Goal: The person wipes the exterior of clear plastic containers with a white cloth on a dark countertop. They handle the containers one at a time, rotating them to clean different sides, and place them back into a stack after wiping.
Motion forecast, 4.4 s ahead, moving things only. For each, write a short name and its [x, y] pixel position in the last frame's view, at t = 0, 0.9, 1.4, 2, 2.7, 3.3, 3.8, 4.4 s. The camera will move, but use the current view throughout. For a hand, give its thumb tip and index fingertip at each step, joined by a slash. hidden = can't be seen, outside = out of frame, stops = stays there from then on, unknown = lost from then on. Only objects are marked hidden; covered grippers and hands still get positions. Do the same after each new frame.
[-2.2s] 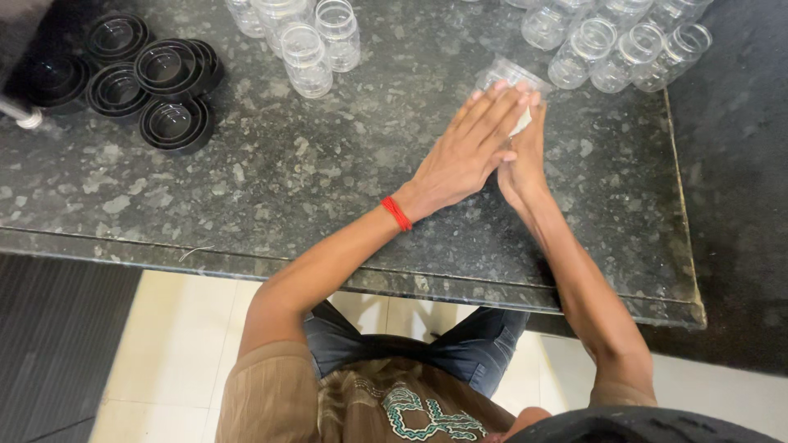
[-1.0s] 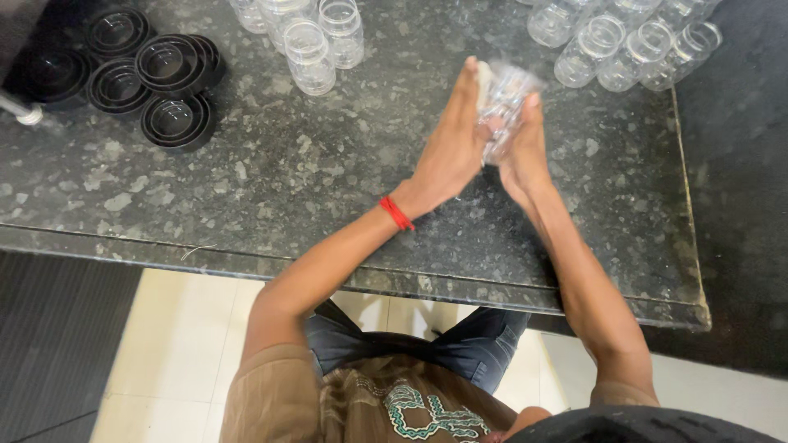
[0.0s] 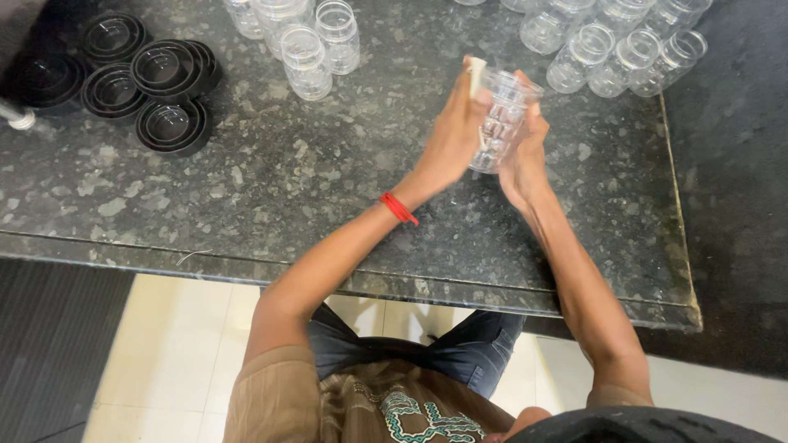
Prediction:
large clear plastic jar: [499, 118] [502, 121] [501, 116] [491, 110] [516, 105] [516, 105] [510, 104] [498, 116]
white cloth: [477, 79] [498, 73] [484, 78] [461, 76] [504, 127] [513, 117] [484, 92] [476, 83]
left hand: [486, 98]/[470, 61] [496, 95]/[487, 45] [485, 104]/[477, 52] [470, 95]/[457, 58] [511, 155]/[489, 92] [518, 155]/[503, 82] [489, 114]/[470, 66] [470, 96]/[473, 54]
right hand: [538, 106]/[516, 78] [518, 112]/[508, 97] [531, 103]/[512, 89] [526, 100]/[511, 76] [545, 100]/[525, 85] [536, 103]/[510, 91] [550, 99]/[517, 80] [534, 107]/[519, 95]

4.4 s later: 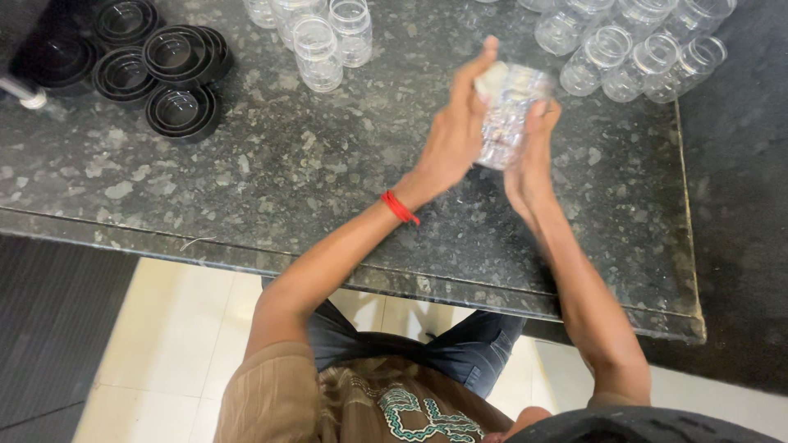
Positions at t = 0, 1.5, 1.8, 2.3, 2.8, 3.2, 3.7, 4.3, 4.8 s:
large clear plastic jar: [508, 116] [524, 98] [511, 115] [513, 107] [532, 94] [540, 94] [497, 113] [502, 126] [500, 125]
white cloth: [489, 81] [526, 130] [484, 80] [480, 70] [492, 164] [472, 138] [443, 54] [478, 126] [490, 137]
left hand: [482, 94]/[487, 52] [518, 161]/[523, 107] [500, 107]/[483, 65] [478, 86]/[487, 81] [481, 111]/[511, 137] [484, 126]/[495, 128] [452, 89]/[454, 73] [459, 126]/[480, 96] [477, 113]/[478, 109]
right hand: [546, 107]/[531, 95] [553, 93]/[540, 85] [543, 104]/[521, 85] [541, 111]/[536, 78] [547, 103]/[565, 73] [565, 96]/[583, 73] [492, 120]/[530, 75] [493, 137]/[516, 82] [485, 131]/[514, 83]

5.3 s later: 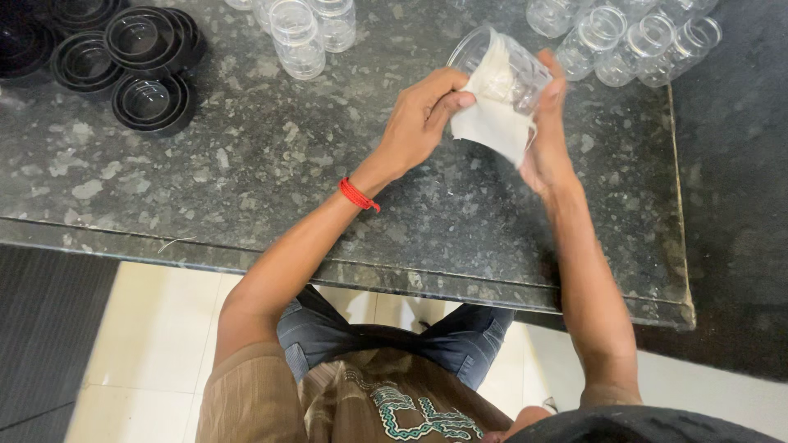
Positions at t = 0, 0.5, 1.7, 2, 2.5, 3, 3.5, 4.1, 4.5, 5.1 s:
large clear plastic jar: [502, 81] [505, 84] [508, 77] [496, 90] [493, 88] [496, 82] [482, 82] [521, 67] stops
white cloth: [494, 113] [474, 82] [492, 92] [492, 130] [486, 89] [485, 87] [426, 43] [419, 53] [413, 68] [447, 66]
left hand: [468, 95]/[467, 93] [450, 71]/[461, 81] [461, 80]/[458, 91] [467, 108]/[466, 96] [455, 77]/[449, 93] [451, 76]/[436, 93] [390, 31]/[401, 54] [423, 74]/[404, 18] [399, 56]/[399, 50] [442, 109]/[435, 25]
right hand: [560, 93]/[538, 60] [475, 130]/[549, 78] [503, 108]/[562, 62] [558, 84]/[509, 66] [485, 129]/[543, 68] [475, 125]/[541, 73] [490, 110]/[533, 60] [498, 108]/[553, 65] [487, 114]/[553, 61] [475, 115]/[467, 101]

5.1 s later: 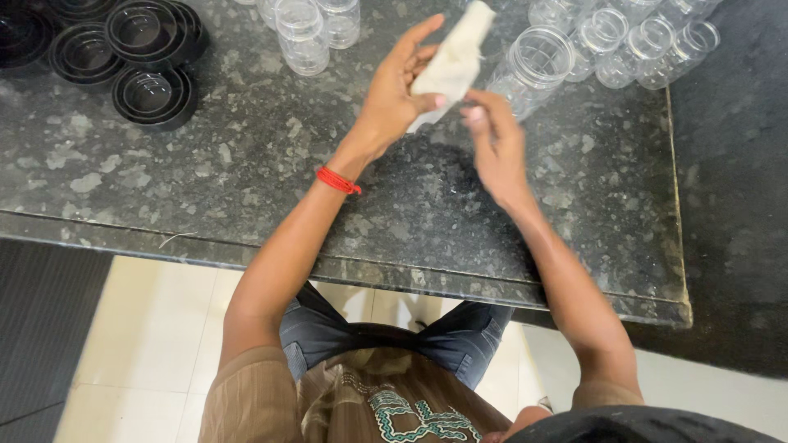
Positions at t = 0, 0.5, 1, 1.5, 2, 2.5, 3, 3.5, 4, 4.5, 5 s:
white cloth: [452, 64] [450, 102] [435, 68] [422, 85] [425, 112] [422, 106] [390, 109] [403, 108] [411, 132] [423, 111] [416, 108]
left hand: [445, 108]/[440, 22] [440, 87]/[432, 65] [441, 75]/[426, 86] [394, 57]/[399, 65] [422, 70]/[416, 63] [409, 53]/[425, 53] [362, 28]/[377, 27] [375, 75]/[369, 57] [441, 99]/[451, 75] [399, 71]/[407, 101] [409, 82]/[412, 88]
right hand: [479, 114]/[470, 100] [461, 89]/[458, 91] [447, 64]/[435, 78] [460, 69]/[458, 62] [448, 70]/[426, 76] [439, 69]/[421, 64] [432, 88]/[423, 80] [437, 94]/[459, 63] [443, 92]/[445, 59] [444, 81]/[466, 38] [456, 67]/[489, 44]

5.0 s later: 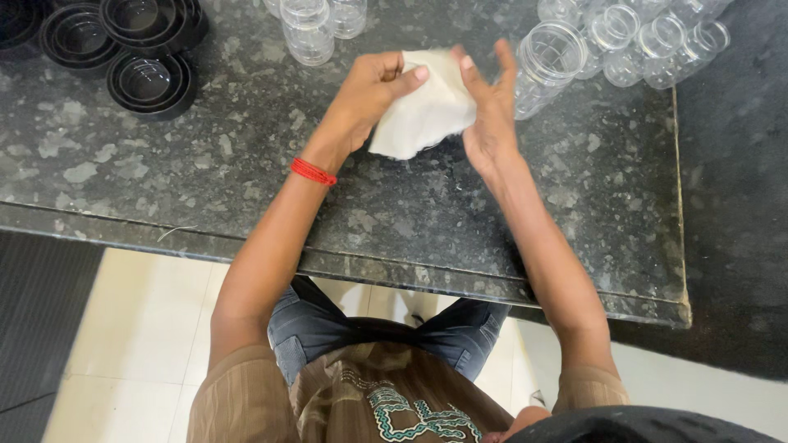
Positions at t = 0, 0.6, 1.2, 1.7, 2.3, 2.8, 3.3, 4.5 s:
white cloth: [425, 103] [405, 67] [417, 72] [425, 76] [430, 97] [419, 78] [439, 67] [410, 73]
left hand: [420, 77]/[423, 83] [385, 73]/[380, 65] [395, 47]/[403, 29] [406, 61]/[408, 41] [383, 62]/[414, 67] [378, 59]/[405, 61] [429, 82]/[432, 59] [408, 62]/[401, 53]
right hand: [467, 63]/[501, 40] [439, 72]/[458, 28] [478, 47]/[423, 69] [441, 81]/[478, 27] [482, 60]/[474, 24] [455, 60]/[445, 42] [437, 85]/[472, 22] [495, 51]/[488, 37]

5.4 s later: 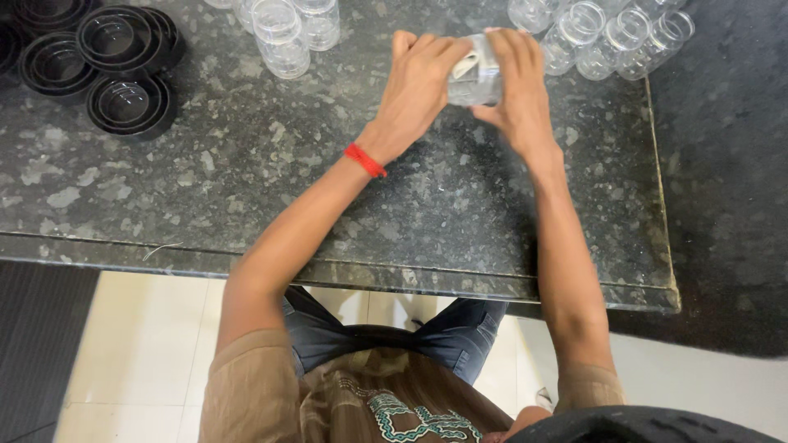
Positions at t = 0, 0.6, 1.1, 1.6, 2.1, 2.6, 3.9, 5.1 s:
large clear plastic jar: [480, 70] [465, 71] [466, 80] [461, 114] [454, 106] [477, 96] [473, 98] [514, 82]
white cloth: [463, 64] [398, 39] [450, 96] [472, 109] [463, 108] [480, 123] [475, 100] [518, 78]
left hand: [441, 71]/[468, 43] [389, 45]/[393, 26] [432, 114]/[446, 97] [452, 176]/[474, 127] [439, 146]/[477, 114] [451, 155]/[470, 127] [445, 125]/[480, 99] [479, 142]/[538, 103]
right hand: [470, 113]/[494, 31] [448, 120]/[473, 32] [464, 111]/[491, 32] [489, 61]/[469, 68] [494, 55]/[459, 66] [515, 54]/[497, 50] [503, 56]/[482, 58] [555, 44]/[529, 38]

